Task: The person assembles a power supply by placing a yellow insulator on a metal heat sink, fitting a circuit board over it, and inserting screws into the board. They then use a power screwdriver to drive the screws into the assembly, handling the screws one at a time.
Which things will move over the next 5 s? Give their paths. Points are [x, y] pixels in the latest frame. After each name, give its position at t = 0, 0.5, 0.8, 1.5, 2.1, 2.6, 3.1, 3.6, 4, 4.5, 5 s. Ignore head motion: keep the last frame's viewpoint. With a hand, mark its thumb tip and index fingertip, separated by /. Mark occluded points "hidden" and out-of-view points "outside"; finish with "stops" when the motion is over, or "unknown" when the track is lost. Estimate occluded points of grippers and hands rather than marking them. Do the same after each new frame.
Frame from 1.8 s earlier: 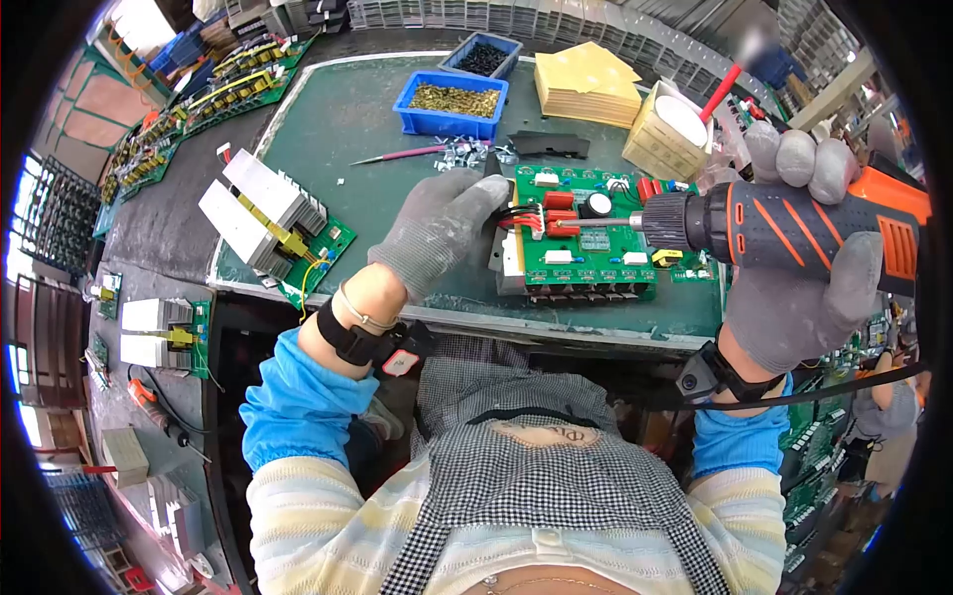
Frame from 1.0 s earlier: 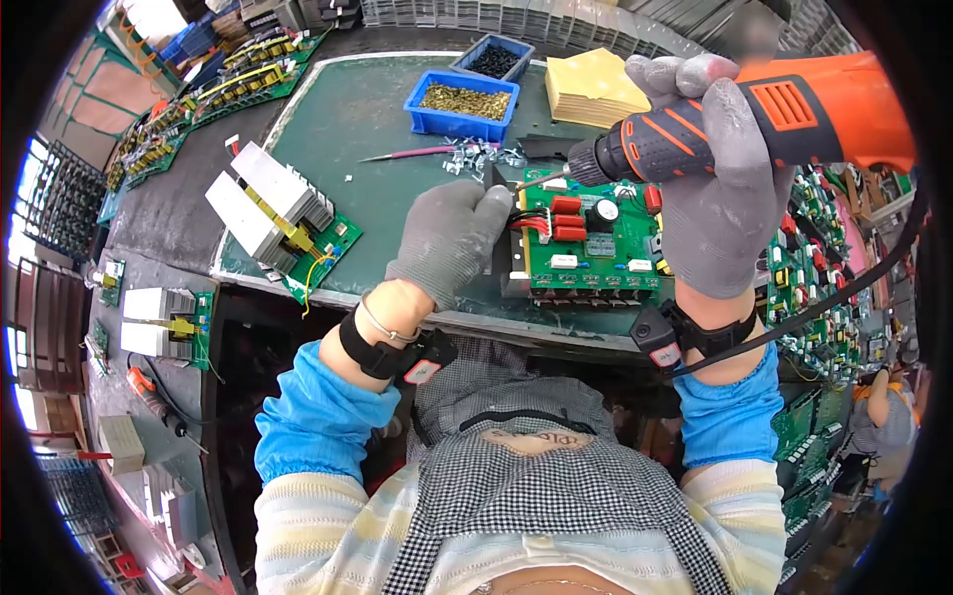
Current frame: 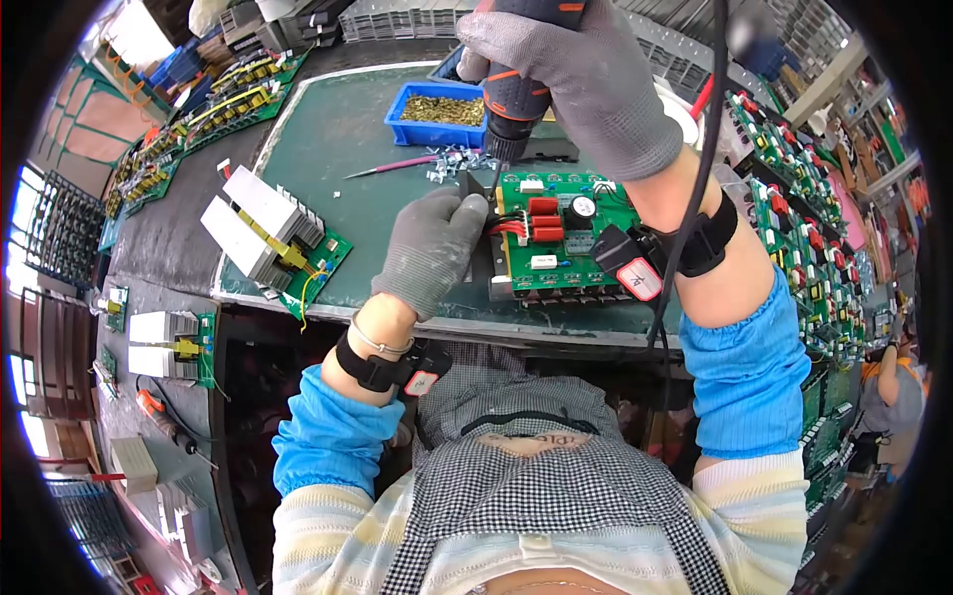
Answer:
orange and gray power screwdriver: [524, 52] [555, 46] [610, 82] [726, 130] [717, 110] [717, 130] [709, 138] [698, 173] [681, 176] [616, 165] [508, 105]
small brass screw: hidden hidden hidden [463, 230] [460, 227] [459, 226] [461, 233] [491, 256] [480, 262] [452, 275] hidden
left hand: [478, 197]/[471, 231] [382, 161]/[432, 183] [384, 165]/[459, 182] [483, 244]/[470, 230] [490, 237]/[475, 222] [470, 229]/[458, 218] [480, 238]/[459, 228] [491, 311]/[450, 159] [500, 297]/[485, 165] [496, 299]/[489, 178] [500, 296]/[492, 178]
right hand: [467, 12]/outside outside outside [811, 98]/[732, 29] [789, 66]/[731, 11] [784, 90]/[739, 29] [771, 102]/[724, 26] [765, 142]/[709, 41] [727, 150]/[689, 51] [634, 221]/[549, 115] [436, 158]/[406, 88]

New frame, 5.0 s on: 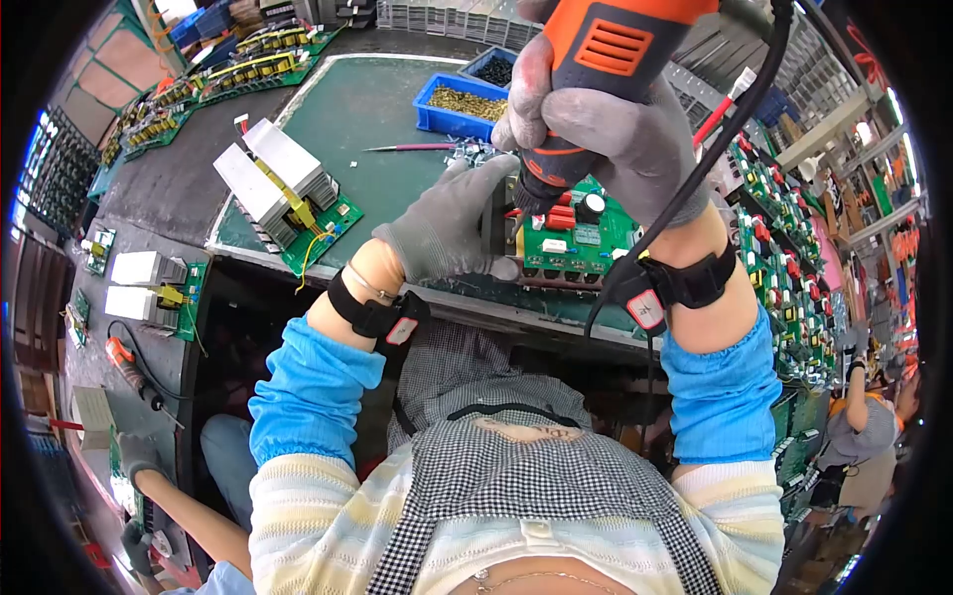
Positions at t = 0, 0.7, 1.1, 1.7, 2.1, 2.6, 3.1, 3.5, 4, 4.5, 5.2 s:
orange and gray power screwdriver: [596, 82] [790, 291] [718, 281] [736, 324] [692, 349] [692, 300] [699, 296] [716, 309] [680, 300] [613, 340] [654, 398]
green circuit board assembly with red capacitors: [587, 234] [587, 234] [587, 234] [587, 234] [594, 235] [605, 217] [604, 217] [604, 217] [604, 217] [604, 217] [620, 230]
silver screw with metal clamp: hidden hidden hidden hidden hidden hidden hidden hidden [494, 79] [550, 152] [667, 259]
left hand: [510, 273]/[520, 163] [511, 253]/[490, 109] [727, 211]/[711, 228] [647, 283]/[673, 189] [578, 275]/[612, 221] [592, 264]/[617, 206] [593, 217]/[603, 143] [451, 161]/[455, 156] [480, 63]/[490, 69] [551, 131]/[554, 137] [629, 238]/[633, 176]
right hand: [546, 101]/[512, 54] [739, 333]/[803, 251] [705, 281]/[732, 262] [744, 362]/[703, 292] [709, 379]/[670, 335] [717, 321]/[680, 273] [735, 297]/[697, 260] [757, 313]/[709, 274] [698, 334]/[647, 272] [621, 380]/[613, 302] [669, 422]/[647, 365]

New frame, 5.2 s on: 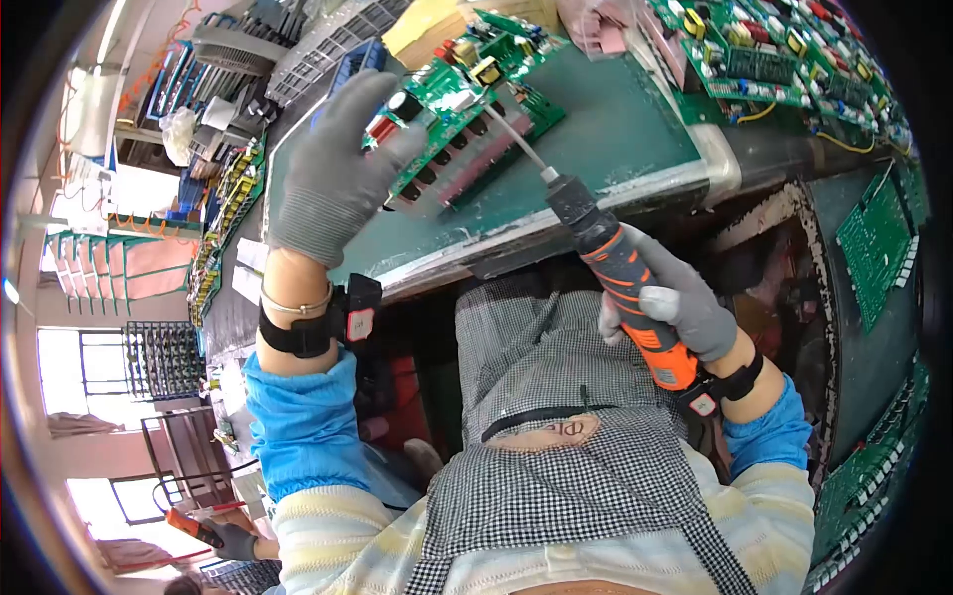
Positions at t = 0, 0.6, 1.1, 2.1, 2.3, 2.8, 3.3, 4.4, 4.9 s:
orange and gray power screwdriver: [621, 272] [594, 283] [587, 284] [577, 300] [572, 297] [566, 291] [573, 284] [634, 274] [679, 249]
green circuit board assembly with red capacitors: [447, 119] [458, 113] [461, 117] [461, 117] [461, 117] [461, 117] [461, 117] [449, 121] [490, 107]
silver screw with metal clamp: [487, 106] [458, 152] [462, 155] [448, 161] [444, 159] [439, 156] [442, 150] hidden hidden
left hand: [414, 132]/[380, 81] [447, 175]/[431, 113] [440, 163]/[429, 113] [439, 154]/[434, 109] [438, 154]/[433, 109] [436, 154]/[434, 109] [429, 154]/[429, 110] [379, 204]/[387, 201] [580, 282]/[585, 206]
right hand: [649, 300]/[600, 230] [620, 306]/[575, 256] [606, 306]/[572, 252] [586, 301]/[559, 281] [578, 299]/[555, 278] [580, 287]/[555, 275] [587, 284]/[562, 265] [654, 285]/[612, 222] [702, 266]/[662, 212]

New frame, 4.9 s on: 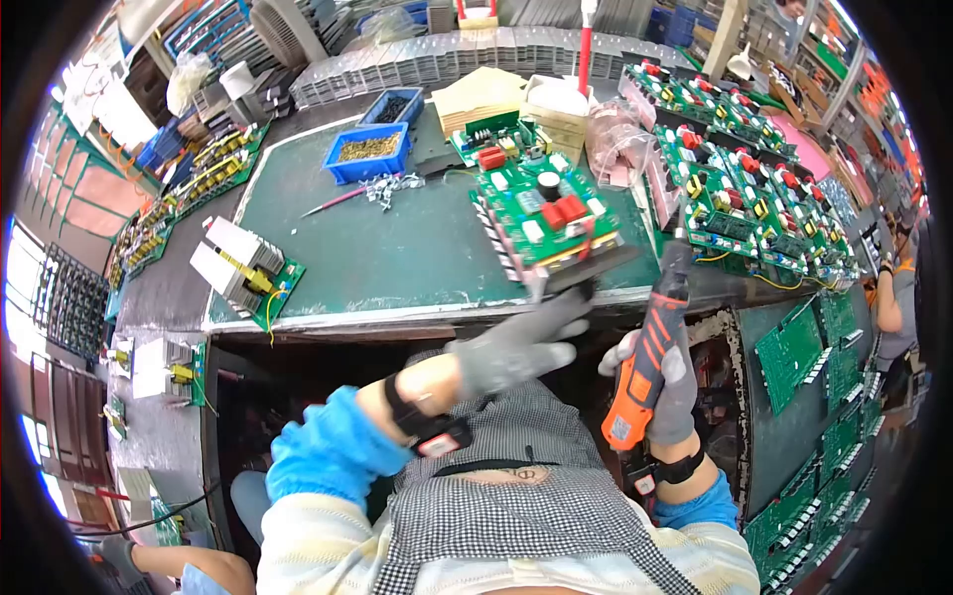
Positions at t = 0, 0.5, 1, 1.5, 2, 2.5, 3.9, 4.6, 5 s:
orange and gray power screwdriver: [655, 339] [660, 299] [661, 276] [586, 179] [637, 242] [615, 280] [485, 368] [632, 348] [624, 338]
green circuit board assembly with red capacitors: [530, 201] [545, 203] [541, 199] [457, 194] [456, 198] [456, 198] [456, 198] [462, 195] [471, 198]
silver screw with metal clamp: hidden hidden hidden hidden hidden hidden [344, 232] [604, 163] [593, 167]
left hand: [573, 355]/[580, 300] [465, 228]/[468, 206] [480, 227]/[486, 206] [429, 275]/[436, 253] [354, 230]/[352, 213] [377, 217]/[376, 211] [334, 244]/[333, 232] [447, 269]/[439, 263] [459, 273]/[448, 268]
right hand: [673, 349]/[645, 314] [671, 302]/[676, 268] [668, 279]/[674, 252] [591, 166]/[578, 158] [646, 244]/[645, 211] [617, 294]/[614, 253] [509, 365]/[460, 363] [656, 361]/[615, 318] [644, 352]/[604, 311]

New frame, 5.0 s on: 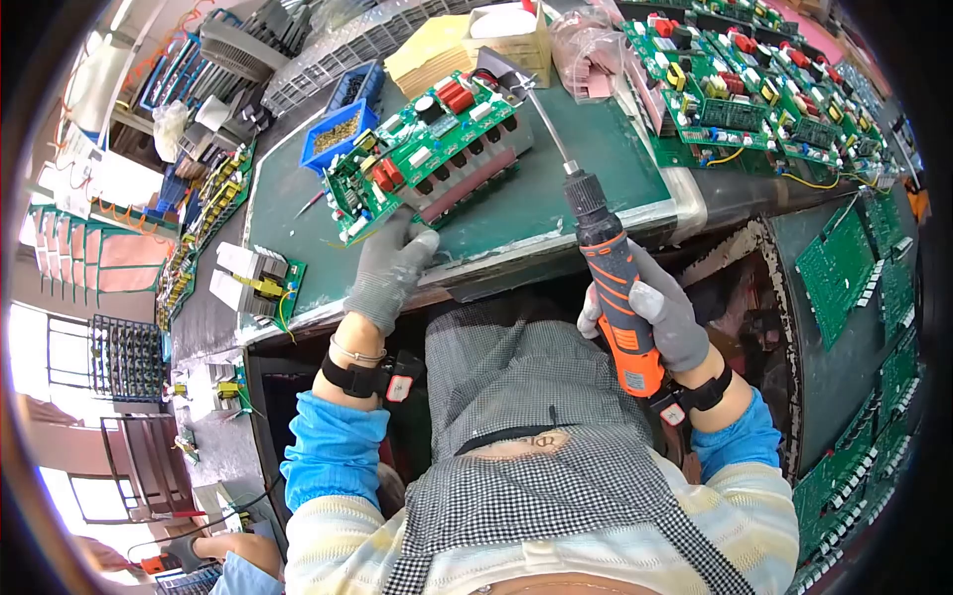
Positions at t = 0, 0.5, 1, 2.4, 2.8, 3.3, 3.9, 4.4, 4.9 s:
orange and gray power screwdriver: [615, 275] [639, 250] [613, 239] [571, 291] [576, 293] [575, 284] [571, 281] [560, 299] [560, 310]
green circuit board assembly with red capacitors: [426, 155] [439, 142] [445, 139] [453, 144] [453, 144] [453, 144] [449, 143] [428, 148] [422, 145]
silver screw with metal clamp: [526, 83] [578, 64] [547, 72] [477, 159] [485, 156] [478, 154] [474, 151] hidden hidden
left hand: [430, 235]/[425, 231] [456, 176]/[443, 78] [474, 159]/[452, 88] [452, 161]/[458, 87] [449, 155]/[453, 88] [448, 154]/[453, 90] [450, 158]/[451, 92] [465, 151]/[446, 92] [479, 147]/[442, 93]
right hand: [638, 292]/[591, 245] [665, 265]/[616, 228] [635, 248]/[590, 222] [586, 303]/[555, 269] [593, 282]/[554, 282] [591, 268]/[552, 280] [590, 269]/[548, 278] [572, 242]/[537, 283] [566, 360]/[550, 301]

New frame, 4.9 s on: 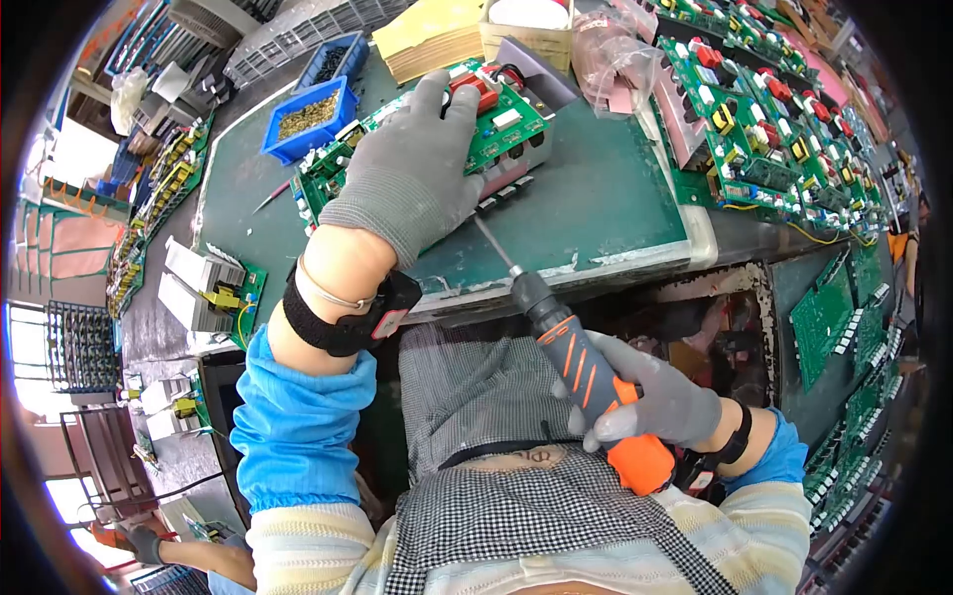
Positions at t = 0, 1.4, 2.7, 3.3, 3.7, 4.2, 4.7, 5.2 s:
orange and gray power screwdriver: [584, 369] [597, 336] [617, 343] [619, 326] [661, 289] [698, 319] [670, 297] [649, 293]
left hand: [501, 164]/[462, 88] [480, 170]/[467, 89] [521, 172]/[476, 99] [269, 211]/[265, 190] [260, 179]/[264, 150] [378, 194]/[359, 107] [435, 229]/[411, 140] [432, 194]/[405, 144]
right hand: [599, 433]/[563, 348] [612, 371]/[580, 351] [644, 355]/[594, 347] [633, 348]/[603, 305] [654, 330]/[641, 281] [702, 338]/[684, 275] [678, 309]/[651, 267] [648, 304]/[633, 279]

